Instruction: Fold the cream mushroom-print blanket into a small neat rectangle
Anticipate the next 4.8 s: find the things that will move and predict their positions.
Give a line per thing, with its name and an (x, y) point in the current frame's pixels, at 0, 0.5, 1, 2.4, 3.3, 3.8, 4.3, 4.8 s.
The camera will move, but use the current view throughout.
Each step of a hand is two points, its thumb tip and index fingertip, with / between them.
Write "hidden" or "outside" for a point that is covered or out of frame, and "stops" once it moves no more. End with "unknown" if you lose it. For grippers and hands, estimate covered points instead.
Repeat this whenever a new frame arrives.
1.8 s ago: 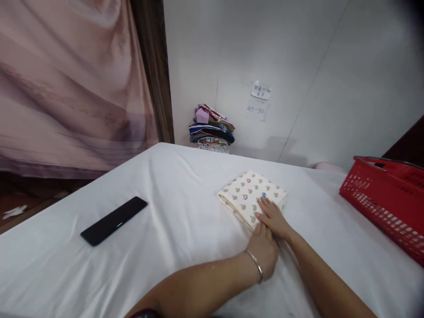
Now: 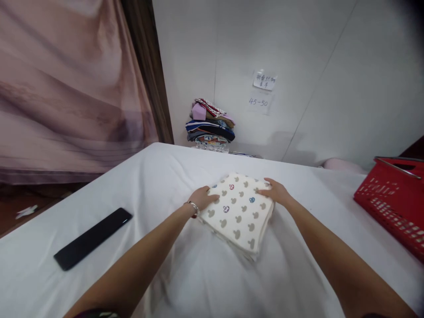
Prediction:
cream mushroom-print blanket: (238, 211) (226, 209) (224, 205) (240, 219) (236, 216) stops
left hand: (217, 197)/(212, 196) (215, 211)/(211, 194) (222, 221)/(221, 203) (221, 206)/(214, 191) (226, 192)/(220, 183) (234, 207)/(225, 194) (218, 203)/(210, 193) (216, 202)/(208, 189)
right hand: (258, 192)/(263, 180) (234, 197)/(237, 182) (223, 236)/(224, 215) (252, 198)/(254, 185) (239, 211)/(240, 198) (243, 191)/(244, 182) (259, 205)/(263, 195) (260, 212)/(268, 201)

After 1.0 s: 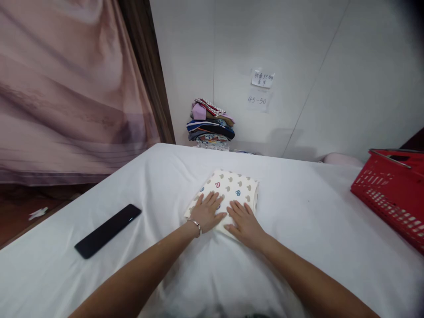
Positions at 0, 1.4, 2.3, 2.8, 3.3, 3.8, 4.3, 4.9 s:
cream mushroom-print blanket: (226, 199) (241, 211) (237, 209) (238, 210) (241, 208) (239, 206) (228, 203) (227, 204)
left hand: (224, 213)/(223, 197) (223, 199)/(217, 186) (228, 187)/(221, 179) (236, 200)/(227, 188) (220, 197)/(212, 189) (219, 196)/(211, 184) (202, 197)/(199, 193) (195, 223)/(195, 207)
right hand: (226, 226)/(226, 208) (253, 192)/(254, 180) (240, 204)/(241, 193) (244, 185)/(245, 178) (259, 198)/(263, 189) (260, 204)/(267, 194) (258, 216)/(258, 203) (247, 237)/(239, 228)

